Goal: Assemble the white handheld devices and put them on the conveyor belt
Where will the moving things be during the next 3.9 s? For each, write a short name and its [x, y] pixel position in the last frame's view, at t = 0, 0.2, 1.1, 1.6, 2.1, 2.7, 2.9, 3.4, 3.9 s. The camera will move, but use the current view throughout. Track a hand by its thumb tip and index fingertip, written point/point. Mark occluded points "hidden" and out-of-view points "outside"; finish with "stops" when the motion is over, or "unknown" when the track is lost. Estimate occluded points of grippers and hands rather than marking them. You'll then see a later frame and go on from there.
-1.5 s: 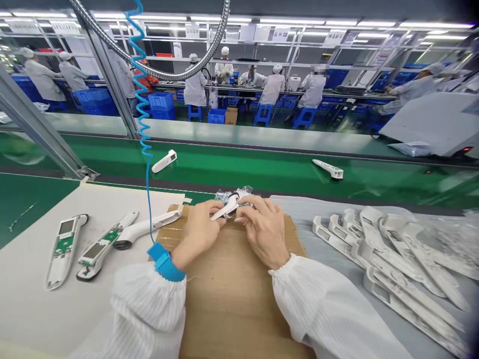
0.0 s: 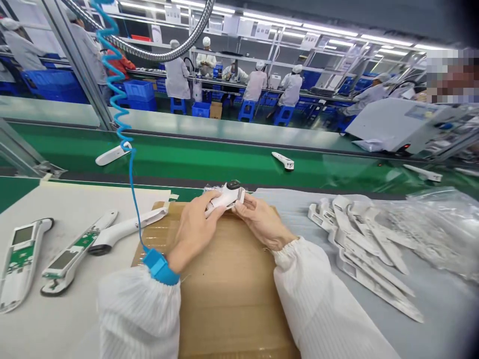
white handheld device: [223, 198] [245, 193] [288, 207] hidden [205, 170] [75, 150] stops
white handheld device: [283, 161] [283, 161] [283, 161] [283, 161] [283, 161] [283, 161] [229, 151] [195, 211] [157, 199]
white plastic cover: [231, 203] [232, 203] [256, 213] [245, 208] [204, 170] [75, 150] stops
left hand: [223, 206]/[223, 195] [227, 206]/[228, 197] [239, 225]/[224, 219] [241, 213]/[235, 195] [198, 171]/[194, 170] [194, 198]/[196, 193] [199, 207]/[203, 201] [223, 211]/[225, 202] [198, 197]/[200, 196]
right hand: [234, 202]/[228, 196] [237, 203]/[231, 193] [263, 185]/[253, 198] [242, 192]/[236, 201] [243, 194]/[239, 195] [248, 162]/[250, 158] [234, 165]/[239, 159] [240, 189]/[235, 186] [229, 195]/[229, 202]

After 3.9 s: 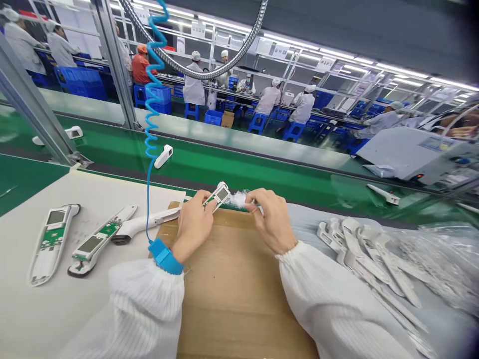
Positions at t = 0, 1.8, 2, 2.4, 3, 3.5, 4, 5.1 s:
white handheld device: [215, 198] [240, 210] [230, 206] [246, 206] [275, 224] [259, 212] [252, 212] [164, 153]
white handheld device: [145, 223] [145, 223] [145, 223] [145, 223] [145, 223] [145, 223] [145, 223] [242, 205]
white plastic cover: hidden hidden hidden [239, 210] [262, 227] [247, 215] [246, 215] [164, 153]
left hand: [214, 201]/[215, 199] [233, 203]/[222, 203] [234, 203]/[226, 198] [233, 210]/[231, 197] [252, 233]/[249, 221] [245, 221]/[238, 198] [233, 215]/[229, 208] [244, 209]/[245, 200]

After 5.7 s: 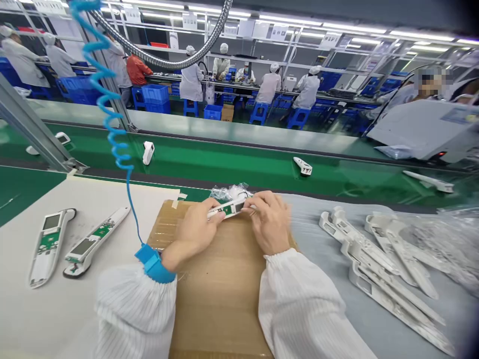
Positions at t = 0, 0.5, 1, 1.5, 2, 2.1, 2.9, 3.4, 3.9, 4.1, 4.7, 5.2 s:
white handheld device: [228, 207] [227, 198] [222, 198] [216, 193] [222, 192] [210, 189] [199, 191] [224, 190] [230, 202] [233, 202] [239, 218] [219, 211]
white plastic cover: hidden hidden hidden hidden hidden hidden [354, 225] [283, 207] [233, 205] [235, 205] [239, 221] [219, 213]
left hand: [221, 210]/[221, 212] [224, 209]/[221, 210] [216, 211]/[216, 211] [215, 201]/[213, 205] [216, 208]/[216, 208] [207, 203]/[207, 203] [210, 191]/[209, 193] [221, 197]/[227, 192] [233, 212]/[232, 200] [235, 210]/[233, 199] [237, 234]/[230, 224] [239, 216]/[238, 201]
right hand: [243, 205]/[242, 210] [242, 192]/[241, 196] [244, 194]/[245, 203] [236, 197]/[236, 202] [232, 188]/[234, 202] [231, 185]/[234, 202] [349, 218]/[346, 214] [297, 182]/[296, 182] [245, 198]/[241, 186] [246, 197]/[243, 187] [258, 195]/[248, 204] [239, 198]/[229, 203]

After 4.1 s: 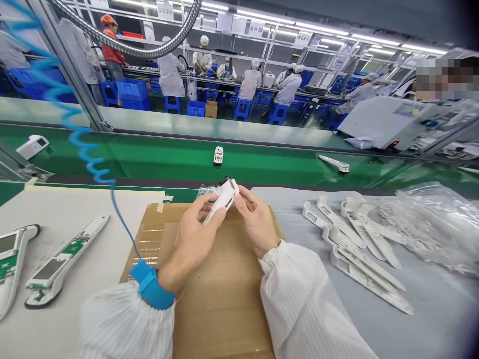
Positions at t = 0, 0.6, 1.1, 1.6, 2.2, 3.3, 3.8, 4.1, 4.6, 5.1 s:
white handheld device: [221, 201] [229, 217] [209, 213] [150, 157] [48, 150] stops
white handheld device: [218, 155] [218, 155] [218, 155] [218, 155] [206, 154] [203, 206] [206, 201] [208, 199] [212, 193] [215, 202]
white plastic cover: [223, 204] [225, 221] [202, 215] [152, 153] [62, 146] stops
white plastic cover: [339, 221] [339, 221] [339, 221] [339, 221] [339, 221] [339, 221] [335, 212] [333, 207] [313, 179] [218, 206]
left hand: [224, 209]/[221, 198] [227, 233]/[220, 223] [228, 214]/[226, 200] [157, 158]/[152, 156] [190, 152]/[181, 142] [201, 210]/[205, 210] unknown
right hand: [233, 195]/[230, 185] [246, 191]/[236, 202] [227, 197]/[217, 203] [232, 195]/[228, 196] [233, 198]/[230, 197] [222, 212]/[222, 222] [277, 185]/[270, 185] [323, 199]/[329, 200] [310, 171]/[307, 162] [225, 205]/[220, 191]

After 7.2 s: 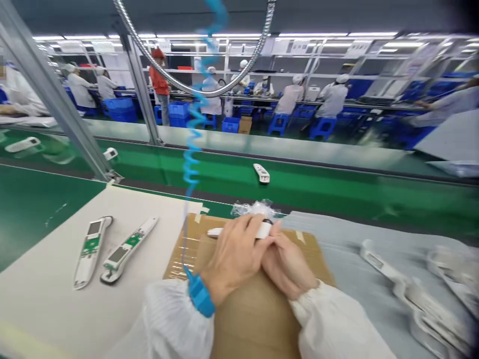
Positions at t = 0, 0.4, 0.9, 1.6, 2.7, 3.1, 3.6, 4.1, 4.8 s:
white handheld device: [243, 230] [205, 170] [115, 155] stops
white handheld device: [261, 173] [261, 173] [251, 165] [240, 219] [246, 213] [248, 216] [246, 207] [272, 223] [259, 231]
white plastic cover: [244, 232] [218, 167] [159, 165] stops
white plastic cover: [380, 264] [380, 264] [380, 264] [380, 264] [387, 259] [408, 230] [260, 228] [276, 226] [261, 233]
left hand: [273, 236]/[269, 218] [212, 170]/[208, 171] [260, 171]/[254, 171] [243, 223]/[240, 222] [252, 216]/[238, 210] [255, 222]/[247, 216] [245, 213]/[247, 209] [264, 233]/[268, 218] [274, 237]/[268, 217]
right hand: [273, 218]/[255, 220] [277, 215]/[270, 216] [276, 217]/[269, 219] [271, 224]/[266, 219] [370, 241]/[352, 233] [405, 198]/[394, 197] [269, 226]/[262, 216] [295, 214]/[269, 214] [274, 220]/[256, 224]

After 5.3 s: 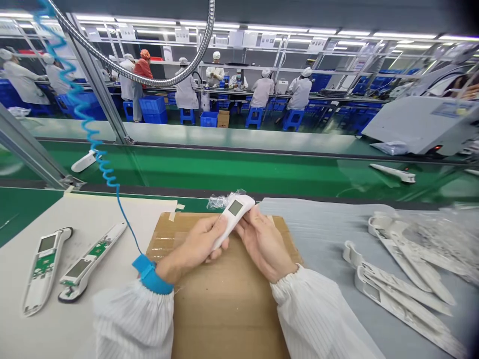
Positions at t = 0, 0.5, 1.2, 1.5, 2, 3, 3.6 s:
white handheld device: [231, 217] [166, 164] [126, 168] stops
white device with exposed circuit board: [43, 268] [43, 268] [24, 275] [36, 271] [58, 264] hidden hidden
white device with exposed circuit board: [93, 258] [93, 258] [93, 258] [99, 261] [218, 225] [194, 199] [210, 214]
white plastic cover: [231, 217] [167, 165] [126, 168] stops
left hand: [227, 217]/[226, 232] [185, 175]/[183, 172] [57, 246]/[44, 244] [130, 229]/[124, 227] [213, 218]/[213, 215] [203, 202]/[207, 202] [221, 213]/[221, 215]
right hand: [254, 200]/[239, 201] [238, 209]/[235, 206] [235, 213]/[234, 210] [232, 217]/[233, 212] [238, 215]/[238, 219] [299, 213]/[291, 215] [364, 232]/[371, 233]

